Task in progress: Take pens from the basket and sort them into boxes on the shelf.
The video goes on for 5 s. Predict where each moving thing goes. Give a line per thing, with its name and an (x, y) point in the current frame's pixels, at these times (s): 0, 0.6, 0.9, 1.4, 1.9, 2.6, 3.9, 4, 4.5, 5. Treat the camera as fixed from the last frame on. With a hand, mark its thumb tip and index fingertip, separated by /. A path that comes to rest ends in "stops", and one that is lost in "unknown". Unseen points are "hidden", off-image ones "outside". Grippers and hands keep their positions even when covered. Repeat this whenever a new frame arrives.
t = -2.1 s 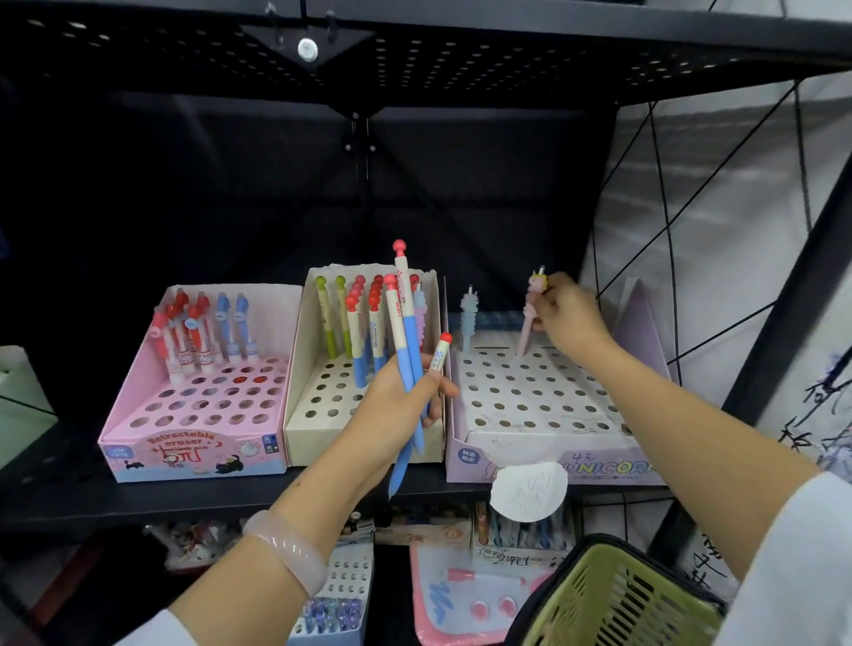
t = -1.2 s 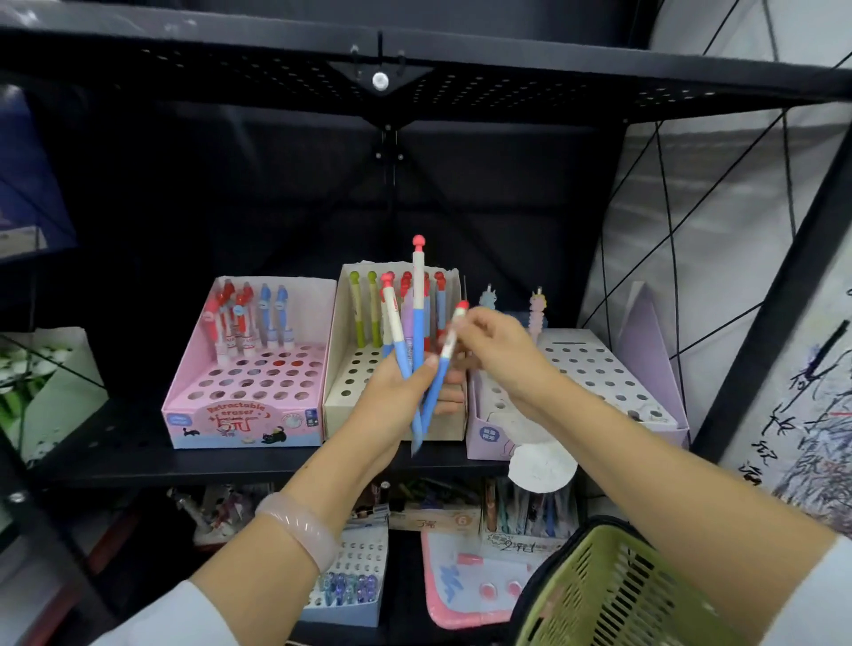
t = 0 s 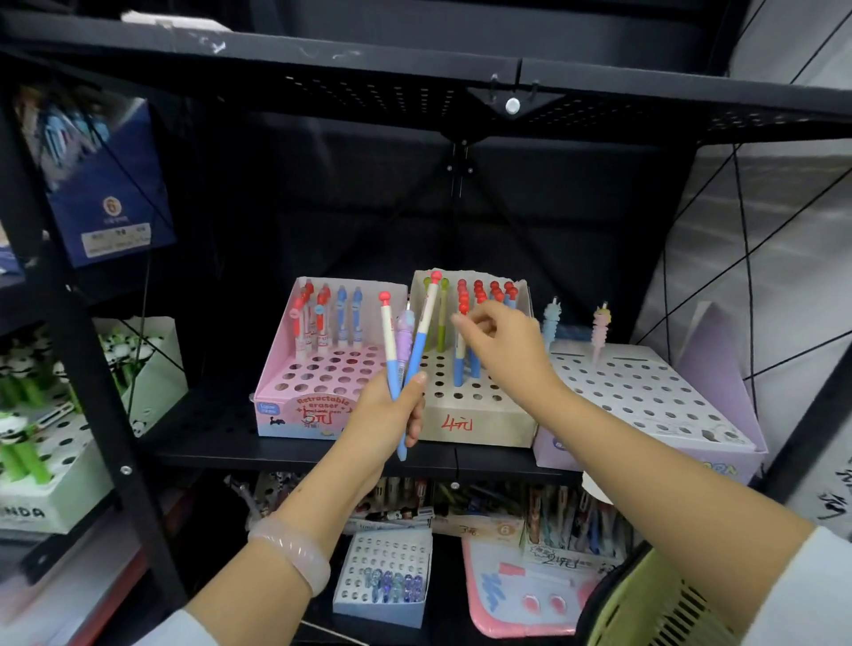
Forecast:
blue and white pen with red ball top: (421, 337) (489, 339) (486, 338) hidden hidden (479, 342) stops
blue and white pen with red ball top: (391, 361) (429, 358) (432, 355) (456, 346) (470, 347) hidden hidden hidden hidden hidden
purple unicorn pen: (405, 342) (409, 351) (411, 346) (435, 341) (408, 343) (528, 331) (649, 340) stops
left hand: (422, 371)/(419, 393) (435, 361)/(430, 379) (426, 361)/(433, 372) (443, 360)/(451, 367) (414, 365)/(421, 366) (521, 364)/(530, 354) (611, 360)/(610, 331) (613, 363)/(613, 336) (684, 623)/(699, 603) outside
right hand: (453, 314)/(458, 326) (484, 337)/(488, 347) (481, 338)/(485, 349) (448, 340)/(445, 354) (462, 341)/(467, 350) (541, 316)/(529, 319) (653, 338)/(658, 340) (660, 340)/(663, 333) (686, 640)/(670, 624) outside

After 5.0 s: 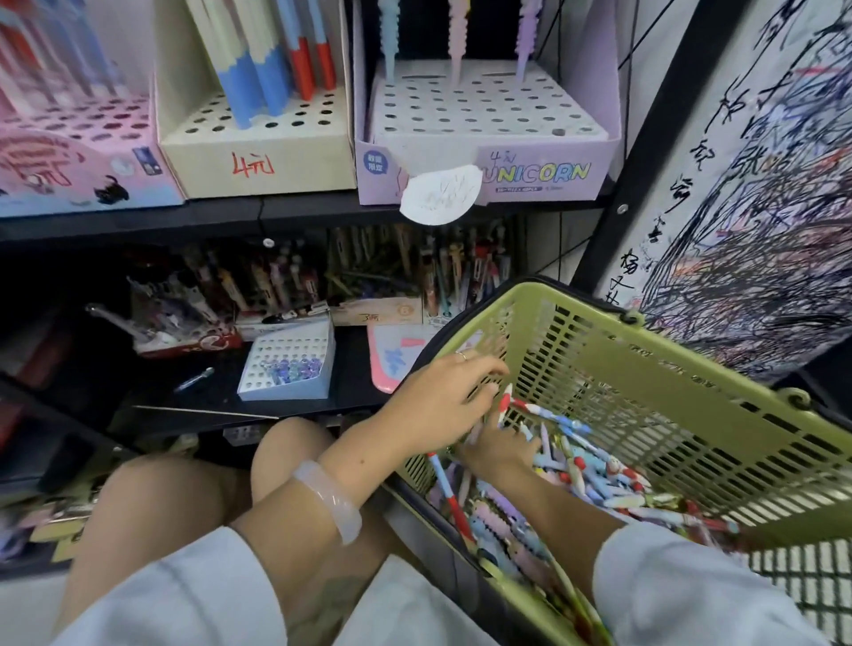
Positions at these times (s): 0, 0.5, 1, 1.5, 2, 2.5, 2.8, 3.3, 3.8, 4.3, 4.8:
blue eraser pen with red and white tip: hidden hidden (549, 345) (415, 271) (248, 262) (136, 165) (83, 102) (147, 66) (272, 11) (297, 34) (290, 48)
blue unicorn pen: hidden hidden hidden (500, 350) (339, 245) (213, 200) (171, 143) outside outside outside (416, 37)
pink unicorn pen: hidden hidden (548, 402) (470, 351) (290, 191) (147, 77) (88, 40) outside outside outside outside
blue and white pen with red ball top: hidden hidden (535, 430) (485, 405) (298, 262) (165, 176) (116, 117) (159, 81) (281, 26) (306, 42) (301, 66)
left hand: (495, 378)/(509, 364) (496, 372)/(514, 363) (501, 348)/(506, 336) (415, 248)/(444, 279) (264, 214)/(293, 218) (171, 128)/(204, 140) (122, 78)/(156, 108) (191, 55)/(192, 48) outside/(326, 0) (325, 5)/(344, 22) (317, 17)/(332, 28)
right hand: (455, 437)/(500, 398) (453, 456)/(492, 407) (517, 385)/(512, 333) (430, 345)/(407, 301) (270, 176)/(255, 142) (145, 62)/(146, 77) (195, 137)/(122, 72) outside outside outside (409, 9)/(426, 16)

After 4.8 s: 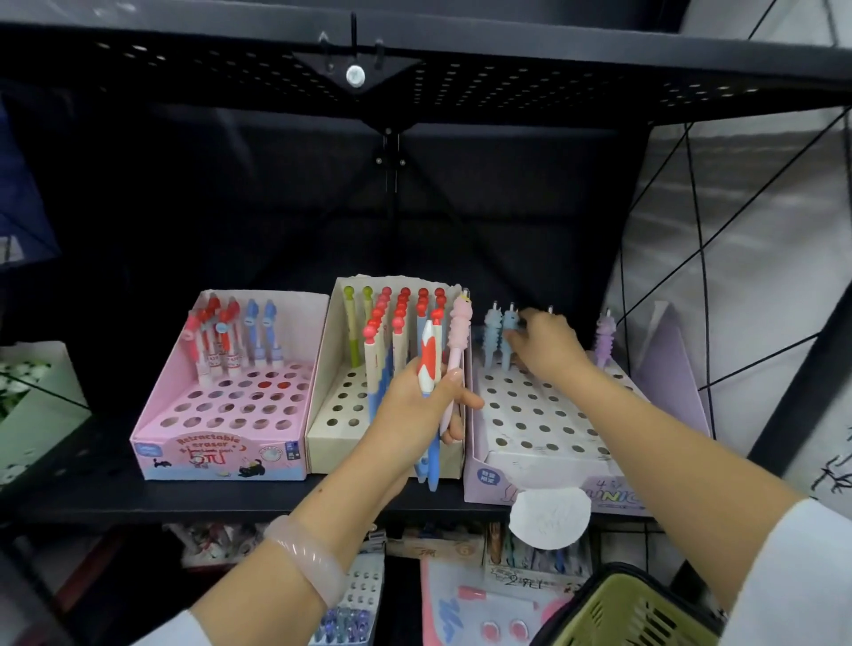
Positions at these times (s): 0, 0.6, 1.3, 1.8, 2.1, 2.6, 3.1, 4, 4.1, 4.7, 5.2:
blue eraser pen with red and white tip: (429, 380) (444, 360) (459, 356) (450, 363) (443, 367) (343, 397) (314, 419) (270, 375) (261, 372) (252, 319) (252, 338)
pink unicorn pen: (455, 353) (588, 305) (572, 331) (562, 340) stops
blue and white pen with red ball top: (435, 393) (454, 361) (482, 354) (476, 367) (472, 373) (437, 334) (414, 353) hidden hidden hidden hidden
left hand: (455, 365)/(462, 365) (467, 338)/(481, 347) (485, 339)/(497, 344) (476, 346)/(485, 346) (471, 349)/(484, 361) (373, 367)/(380, 379) (308, 400)/(325, 401) (245, 363)/(274, 368) (202, 358)/(222, 371) (154, 364)/(159, 340) (172, 387)/(179, 359)
right hand: (509, 326)/(519, 325) (602, 263)/(599, 281) (571, 312)/(582, 320) (565, 328)/(568, 342) (539, 313)/(542, 314) (458, 275)/(456, 294) (419, 309)/(423, 316) (300, 372)/(298, 374) (292, 356)/(286, 355) (248, 277)/(255, 268) (244, 313)/(253, 303)

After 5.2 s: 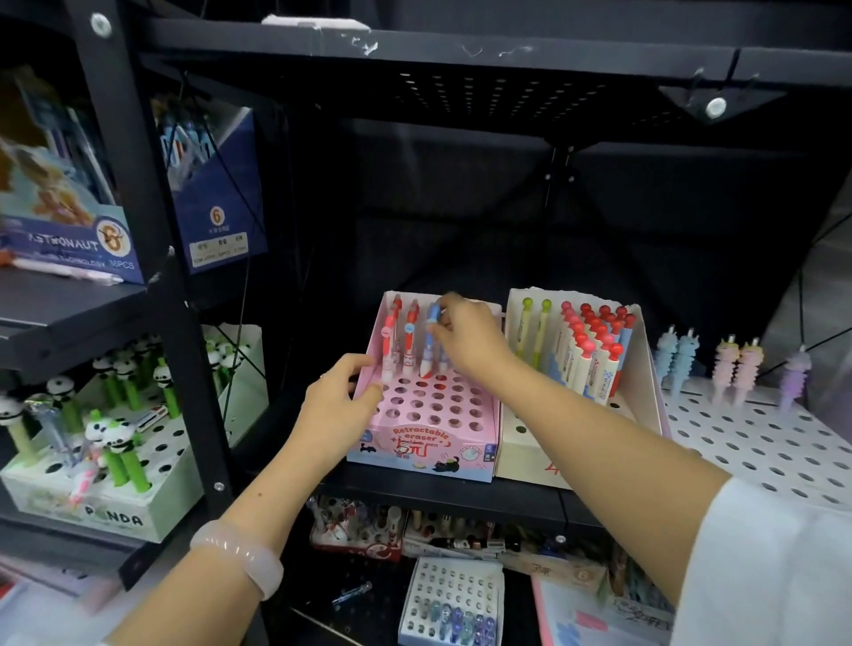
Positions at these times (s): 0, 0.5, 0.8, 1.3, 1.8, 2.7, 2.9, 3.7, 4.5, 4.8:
blue eraser pen with red and white tip: hidden hidden hidden hidden hidden outside outside outside outside (819, 532)
blue unicorn pen: hidden hidden hidden hidden hidden outside outside outside outside (851, 621)
purple unicorn pen: hidden hidden hidden hidden hidden outside outside outside outside (803, 622)
left hand: (377, 378)/(379, 353) (408, 355)/(413, 332) (603, 494)/(614, 474) outside outside outside outside outside outside outside
right hand: (430, 315)/(434, 307) (460, 330)/(457, 320) (635, 486)/(626, 490) outside outside outside outside outside outside outside/(817, 614)

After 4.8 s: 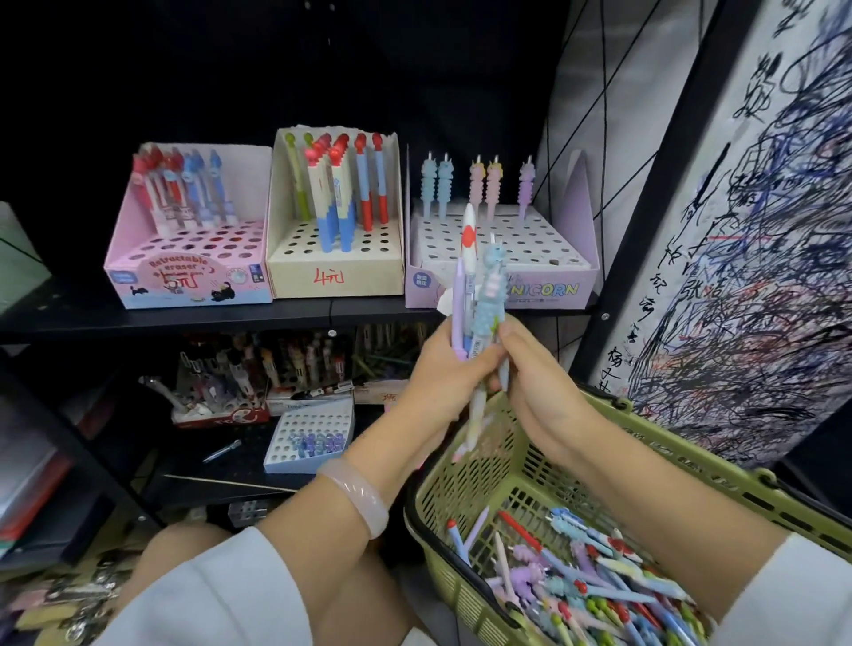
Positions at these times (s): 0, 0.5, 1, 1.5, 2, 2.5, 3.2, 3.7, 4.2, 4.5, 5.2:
blue unicorn pen: (499, 309) (443, 225) (466, 163) (465, 179) (459, 183) stops
green and white eraser pen: (479, 393) (407, 300) (378, 252) (384, 261) (381, 257) (373, 260) (353, 247) (249, 231) (179, 142) (235, 160) (238, 194)
blue eraser pen with red and white tip: (467, 264) (414, 182) (381, 145) (369, 166) (389, 159) (377, 158) (348, 141) (209, 135) (108, 132) (111, 135) (127, 163)
blue unicorn pen: (485, 317) (410, 239) (373, 204) (379, 214) (377, 209) (366, 211) (339, 198) (227, 202) (133, 196) (121, 195) (114, 192)
purple unicorn pen: (459, 326) (390, 246) (358, 212) (363, 227) (360, 222) (350, 224) (322, 211) (213, 217) (114, 209) (104, 210) (97, 208)
left hand: (506, 344)/(500, 321) (431, 257)/(437, 250) (393, 214)/(399, 214) (397, 224)/(398, 221) (395, 219)/(402, 217) (385, 219)/(392, 216) (359, 209)/(368, 204) (248, 201)/(261, 202) (143, 195)/(146, 180) (128, 199)/(147, 209) (125, 198)/(130, 194)
right hand: (497, 321)/(462, 317) (451, 173)/(436, 188) (465, 137)/(481, 138) (464, 155)/(484, 161) (462, 160)/(475, 170) (486, 202)/(482, 176) (435, 153)/(422, 149) (254, 173)/(241, 177) (192, 92)/(203, 105) (234, 122)/(255, 123) (215, 142)/(232, 118)

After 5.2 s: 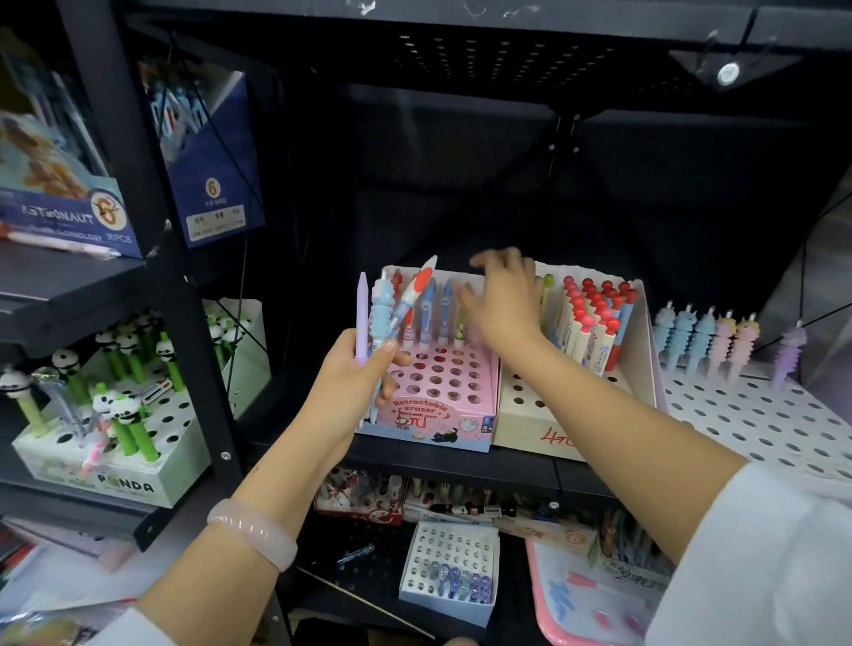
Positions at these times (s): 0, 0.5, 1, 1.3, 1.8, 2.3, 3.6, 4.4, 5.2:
blue eraser pen with red and white tip: (402, 308) (466, 280) (449, 300) (460, 300) (448, 319) hidden (454, 319) stops
blue unicorn pen: (379, 330) (367, 320) (398, 330) (364, 337) (371, 338) (439, 342) (672, 336) (707, 342) (707, 342)
purple unicorn pen: (362, 344) (352, 338) (380, 345) (350, 348) (347, 352) (410, 348) (651, 393) (697, 353) outside
left hand: (388, 336)/(391, 332) (385, 325)/(393, 319) (415, 339)/(415, 331) (370, 341)/(378, 340) (372, 345)/(378, 344) (437, 336)/(451, 343) (651, 387)/(661, 392) (707, 351)/(700, 340) (752, 394)/(751, 370)
right hand: (460, 278)/(475, 253) (452, 295)/(451, 295) (468, 255)/(456, 272) (461, 270)/(466, 273) (452, 302)/(454, 305) (452, 287)/(441, 287) (681, 313)/(679, 311) (759, 373)/(737, 384) outside

